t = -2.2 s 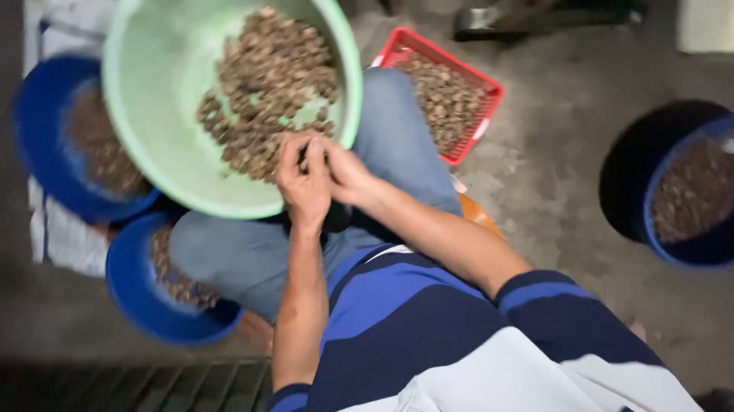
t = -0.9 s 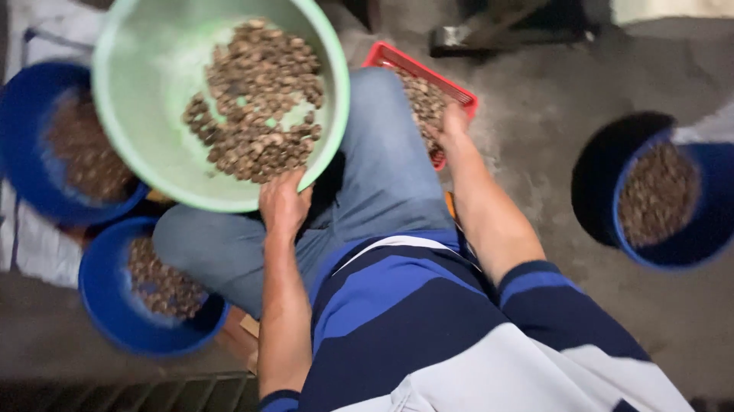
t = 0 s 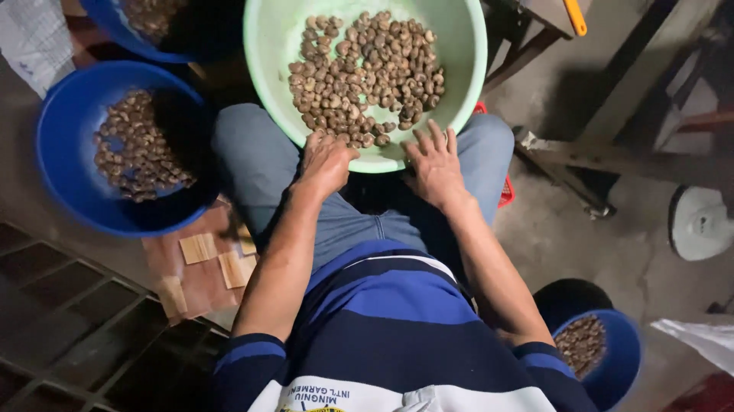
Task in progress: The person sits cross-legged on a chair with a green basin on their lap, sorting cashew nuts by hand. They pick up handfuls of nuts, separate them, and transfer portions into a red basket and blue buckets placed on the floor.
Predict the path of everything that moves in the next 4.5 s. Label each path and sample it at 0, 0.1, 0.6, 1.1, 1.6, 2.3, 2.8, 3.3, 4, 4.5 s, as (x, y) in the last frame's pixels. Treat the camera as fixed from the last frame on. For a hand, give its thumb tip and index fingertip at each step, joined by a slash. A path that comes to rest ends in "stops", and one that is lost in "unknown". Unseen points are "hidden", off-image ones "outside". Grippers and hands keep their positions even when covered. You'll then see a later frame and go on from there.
left hand: (346, 167)/(354, 157) (347, 166)/(357, 158) (365, 135)/(355, 125) (357, 98)/(361, 77) (352, 89)/(360, 76) (352, 88)/(358, 85) (355, 87)/(359, 86) (372, 80)/(371, 75) (358, 76)/(364, 74) (357, 80)/(361, 69)
right hand: (406, 180)/(406, 144) (407, 161)/(404, 148) (403, 164)/(405, 162) (402, 141)/(401, 128) (363, 146)/(361, 118) (395, 106)/(396, 76) (384, 76)/(382, 62) (364, 94)/(371, 75) (378, 76)/(380, 47) (385, 106)/(387, 85)

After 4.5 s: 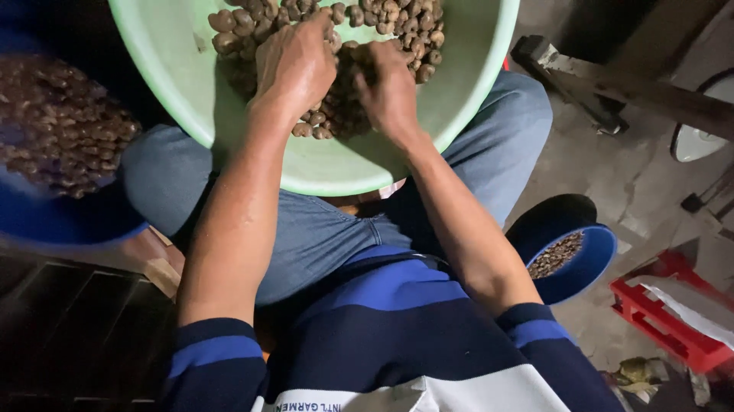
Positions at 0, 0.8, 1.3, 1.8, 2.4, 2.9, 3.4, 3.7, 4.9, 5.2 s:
left hand: (316, 45)/(321, 24) (327, 51)/(321, 46) (327, 55)/(326, 41) (312, 74)/(335, 48) (324, 34)/(322, 68) (337, 70)/(347, 60) (343, 56)/(342, 44) (334, 33)/(329, 24) (338, 80)/(342, 63) (396, 81)/(389, 80)
right hand: (362, 80)/(363, 50) outside (378, 39)/(389, 7) (400, 45)/(405, 23) (381, 47)/(388, 29) (583, 48)/(530, 42) (660, 76)/(598, 84) (659, 89)/(607, 90) (626, 68)/(588, 68) (614, 65)/(579, 67)

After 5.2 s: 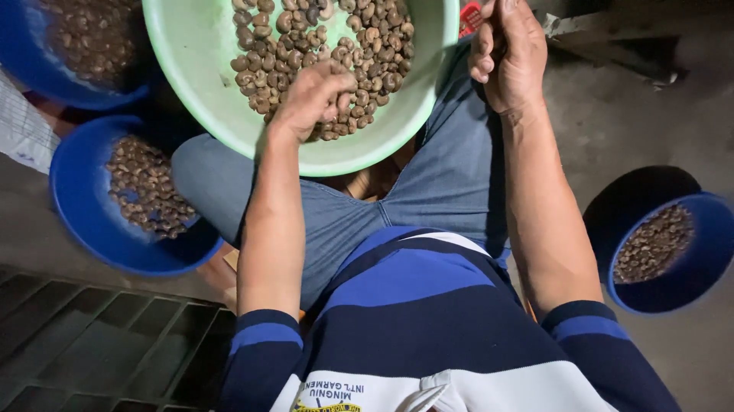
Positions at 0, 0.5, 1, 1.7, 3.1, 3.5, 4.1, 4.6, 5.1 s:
left hand: (352, 82)/(348, 84) (341, 76)/(348, 70) (343, 103)/(344, 87) (335, 102)/(331, 95) (308, 42)/(321, 82) (327, 101)/(322, 70) (318, 41)/(314, 35) (279, 57)/(266, 45) (278, 56)/(269, 41)
right hand: (515, 1)/(490, 15) (511, 5)/(485, 20) (500, 11)/(477, 22) (500, 9)/(481, 21) (485, 19)/(471, 36) (480, 17)/(465, 33) (390, 74)/(379, 71) (346, 132)/(339, 106) (359, 75)/(355, 47)

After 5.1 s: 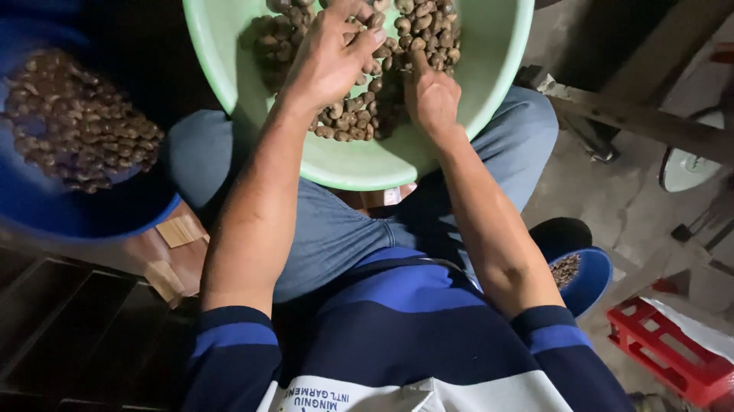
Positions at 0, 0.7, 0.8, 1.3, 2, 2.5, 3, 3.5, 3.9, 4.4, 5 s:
left hand: (377, 38)/(372, 17) (372, 44)/(365, 33) (371, 46)/(365, 31) (377, 47)/(370, 32) (379, 46)/(372, 34) (379, 72)/(373, 80) (375, 73)/(385, 79) (377, 71)/(384, 75) (383, 70)/(381, 70) (376, 85)/(369, 84) (355, 85)/(354, 78)
right hand: (412, 78)/(420, 48) (405, 90)/(411, 78) (407, 95)/(411, 77) (473, 47)/(467, 73) (389, 123)/(376, 109) (527, 89)/(515, 78) (430, 90)/(431, 96) (394, 108)/(401, 100) (441, 78)/(424, 84) (615, 96)/(592, 83) (571, 88)/(557, 77)

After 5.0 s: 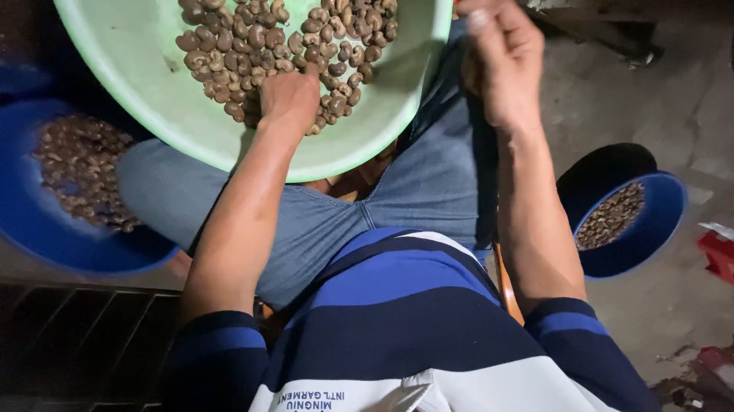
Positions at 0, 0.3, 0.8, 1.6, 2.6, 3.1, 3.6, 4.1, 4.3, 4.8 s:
handful of cashew nuts: hidden hidden hidden (414, 79) (464, 55) (468, 52) (450, 55) (451, 53) (453, 55) (465, 54)
small handful of brown cashew nuts: hidden hidden hidden hidden hidden hidden (276, 95) (312, 86) hidden hidden
left hand: (304, 87)/(303, 80) (305, 102)/(303, 103) (308, 68)/(302, 73) (334, 61)/(324, 72) (312, 84)/(320, 72) (340, 73)/(340, 63) (266, 45)/(298, 60) (318, 42)/(329, 58) (346, 78)/(345, 71) (349, 97)/(351, 80)
right hand: (477, 19)/(461, 12) (359, 84)/(353, 65) (350, 83)/(350, 65) (397, 54)/(387, 54) (468, 25)/(449, 35) (470, 28)/(458, 42) (459, 19)/(446, 44) (470, 13)/(444, 26) (470, 19)/(451, 35) (477, 21)/(462, 42)

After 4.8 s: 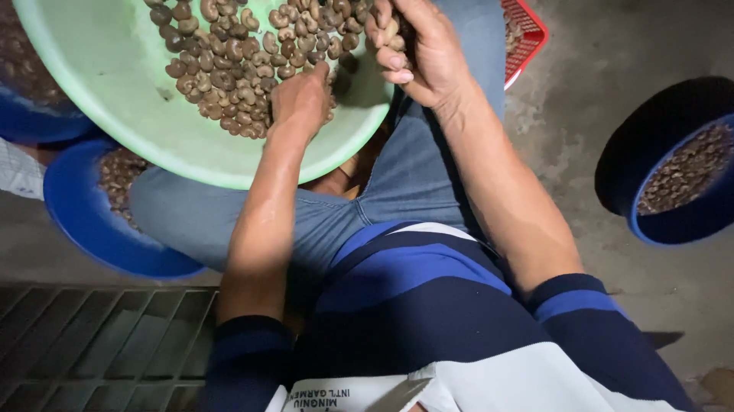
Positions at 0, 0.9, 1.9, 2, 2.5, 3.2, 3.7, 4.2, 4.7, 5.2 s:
handful of cashew nuts: (396, 34) (391, 36) (397, 42) (399, 42) (395, 45) (373, 85) (373, 81) (572, 9) hidden hidden
left hand: (322, 97)/(321, 80) (326, 87)/(334, 58) (340, 94)/(335, 63) (340, 93)/(339, 72) (355, 89)/(352, 81) (366, 76)/(372, 56) (348, 87)/(358, 62) (301, 119)/(302, 107) (310, 117)/(314, 105) (298, 112)/(301, 100)
right hand: outside/(389, 22) outside/(380, 24) outside/(376, 16) outside/(376, 16) outside/(376, 15) (372, 32)/(358, 67) (377, 30)/(349, 54) outside (548, 80)/(529, 77) (568, 58)/(550, 49)

